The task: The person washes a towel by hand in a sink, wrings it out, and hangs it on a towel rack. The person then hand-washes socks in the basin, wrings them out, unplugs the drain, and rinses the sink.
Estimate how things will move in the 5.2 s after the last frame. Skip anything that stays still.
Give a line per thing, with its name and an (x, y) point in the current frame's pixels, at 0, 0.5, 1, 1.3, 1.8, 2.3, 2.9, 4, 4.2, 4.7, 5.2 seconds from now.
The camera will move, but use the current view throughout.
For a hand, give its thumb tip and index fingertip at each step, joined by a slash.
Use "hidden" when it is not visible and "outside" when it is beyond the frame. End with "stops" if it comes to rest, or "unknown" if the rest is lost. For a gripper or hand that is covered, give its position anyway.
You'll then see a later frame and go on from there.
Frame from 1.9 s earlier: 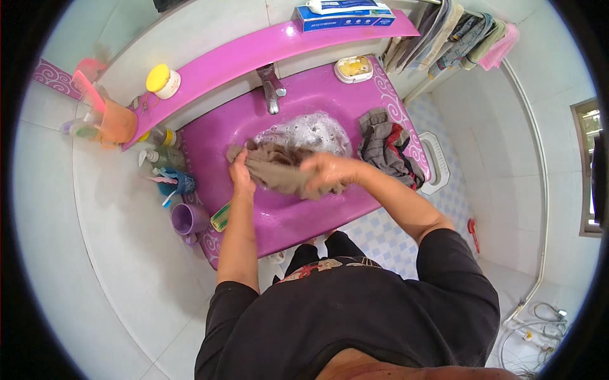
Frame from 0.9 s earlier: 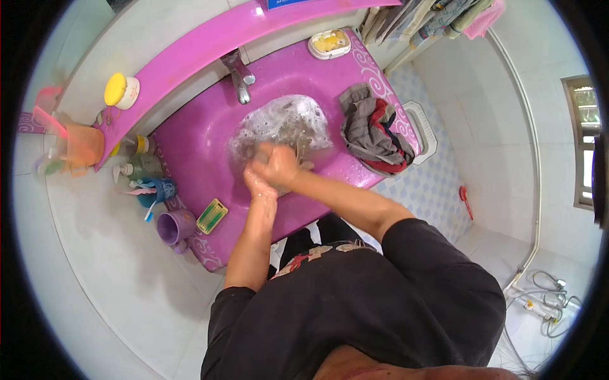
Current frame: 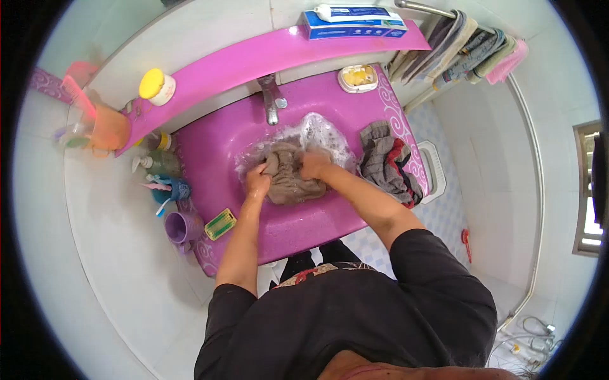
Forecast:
brown towel: (290, 176) (292, 167) (286, 172) (290, 175) (283, 156) (301, 168) (315, 179) (307, 175) (313, 184) (283, 241) (320, 174)
left hand: (271, 175)/(270, 165) (283, 173)/(280, 159) (279, 185)/(272, 162) (286, 188)/(280, 167) (261, 150)/(261, 133) (277, 186)/(296, 187) (293, 180)/(317, 176) (317, 198)/(303, 195) (316, 205)/(313, 197) (271, 210)/(274, 198) (325, 178)/(327, 170)
right hand: (309, 175)/(305, 161) (295, 149)/(279, 131) (301, 168)/(298, 148) (300, 179)/(295, 168) (306, 142)/(292, 120) (313, 180)/(311, 163) (337, 135)/(325, 129) (295, 151)/(290, 146) (300, 166)/(293, 154) (286, 260)/(273, 252) (307, 139)/(303, 143)

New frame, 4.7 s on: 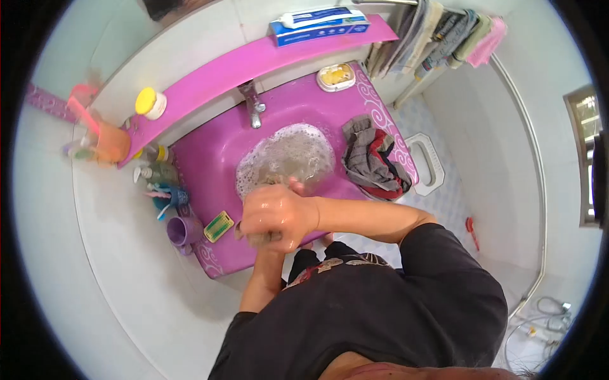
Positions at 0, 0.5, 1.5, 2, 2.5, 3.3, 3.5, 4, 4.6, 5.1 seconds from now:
brown towel: (265, 228) (280, 166) (306, 162) (338, 144) (261, 120) (401, 193) (403, 242) (514, 202) (469, 22) (440, 38)
left hand: (257, 203)/(259, 193) (294, 164)/(294, 156) (306, 178)/(304, 173) (300, 156)/(293, 140) (143, 103)/(281, 4) unknown
right hand: (264, 241)/(250, 231) (283, 135)/(279, 140) (314, 137)/(310, 133) (424, 174)/(419, 161) (373, 240)/(333, 205) (425, 330)/(427, 305) (447, 331)/(452, 308) (587, 236)/(588, 217) outside (441, 64)/(438, 57)

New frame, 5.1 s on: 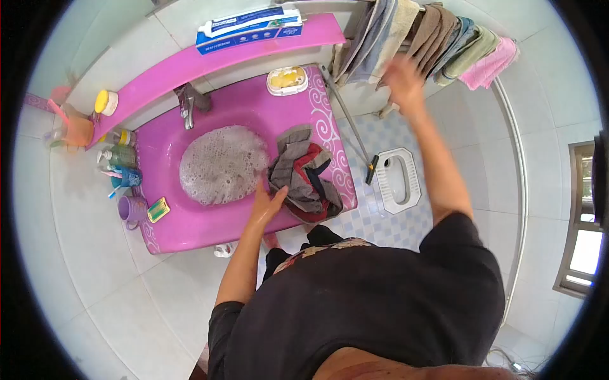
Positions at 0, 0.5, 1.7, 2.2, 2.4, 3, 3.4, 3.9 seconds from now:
gray and red garment: (304, 175) (236, 171) (202, 163) (220, 175) (226, 163) (206, 173) (213, 170) (217, 163)
left hand: (284, 189)/(264, 178) (201, 176)/(194, 172) (185, 154)/(199, 151) (196, 155)/(204, 153) (199, 160)/(193, 158) (188, 160)/(198, 155) (193, 163)/(203, 157) (168, 148)/(175, 145)
right hand: (389, 77)/(388, 67) (278, 163)/(269, 145) (182, 187)/(178, 173) (215, 155)/(219, 150) (241, 145)/(250, 134) (188, 182)/(188, 168) (184, 179)/(191, 178) (234, 142)/(230, 150)

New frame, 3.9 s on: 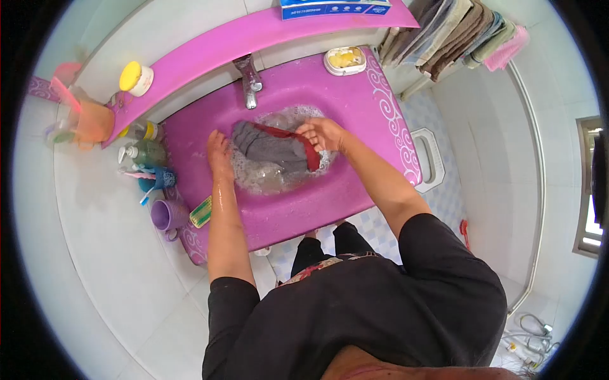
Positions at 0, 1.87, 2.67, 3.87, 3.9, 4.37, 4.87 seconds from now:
gray and red garment: (277, 149) (270, 171) (284, 159) (281, 168) (283, 167) (286, 170) (280, 174)
left hand: (220, 135)/(226, 131) (250, 159)/(263, 149) (252, 152)/(257, 150) (261, 152)/(271, 147) (267, 148)/(276, 145) (265, 148)/(275, 144) (251, 168)/(260, 165)
right hand: (305, 122)/(297, 132) (259, 176)/(260, 159) (288, 137)/(288, 133) (266, 146)/(269, 143) (269, 141)/(272, 139) (281, 140)/(282, 138) (253, 189)/(254, 184)

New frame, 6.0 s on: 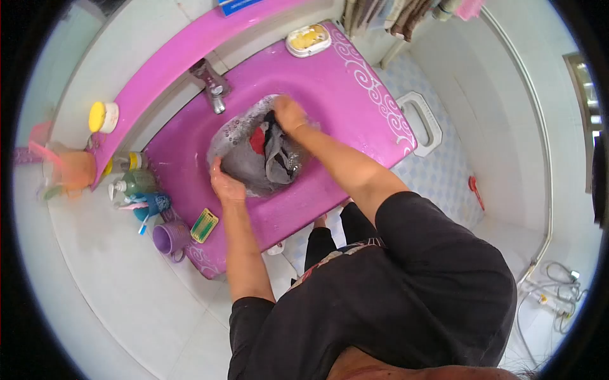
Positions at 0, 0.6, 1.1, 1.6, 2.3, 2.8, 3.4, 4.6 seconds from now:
gray and red garment: (264, 155) (258, 149) (242, 161) (276, 161) (261, 161) (272, 159) (267, 162) (268, 136)
left hand: (221, 159)/(226, 149) (234, 176)/(232, 177) (188, 162)/(191, 157) (249, 161)/(261, 150) (227, 150)/(235, 143) (246, 155)/(254, 146) (238, 173)/(247, 170) (252, 158)/(261, 157)
right hand: (270, 108)/(273, 113) (288, 118)/(284, 120) (288, 140)/(287, 127) (246, 190)/(252, 180) (264, 147)/(266, 142) (241, 169)/(244, 165) (236, 177)/(233, 159) (258, 117)/(254, 115)

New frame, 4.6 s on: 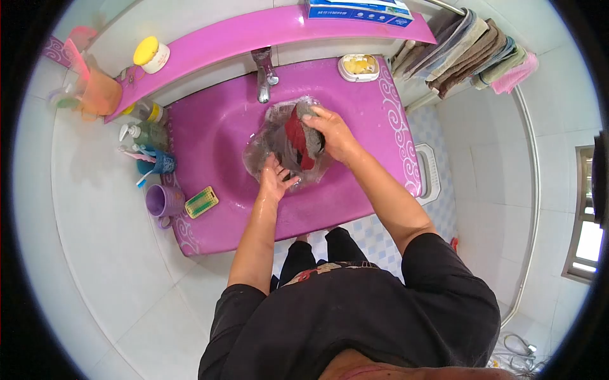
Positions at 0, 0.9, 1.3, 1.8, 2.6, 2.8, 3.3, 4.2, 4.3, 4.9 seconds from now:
gray and red garment: (299, 141) (315, 145) (296, 143) (285, 158) (285, 159) (290, 150) (288, 163) (296, 175) (297, 170) (284, 151)
left hand: (274, 155)/(279, 158) (297, 171)/(291, 161) (263, 142)/(270, 136) (268, 144)/(279, 141) (260, 139)/(271, 134) (256, 142)/(267, 141) (262, 161)/(272, 159) (288, 149)/(291, 134) (285, 156)/(280, 149) (261, 142)/(263, 143)
right hand: (304, 120)/(300, 117) (332, 109)/(328, 108) (323, 118)/(317, 113) (280, 145)/(285, 136) (286, 138)/(290, 131) (297, 126)/(293, 124) (261, 166)/(265, 165) (307, 156)/(306, 148) (316, 139)/(315, 133) (288, 140)/(287, 124)

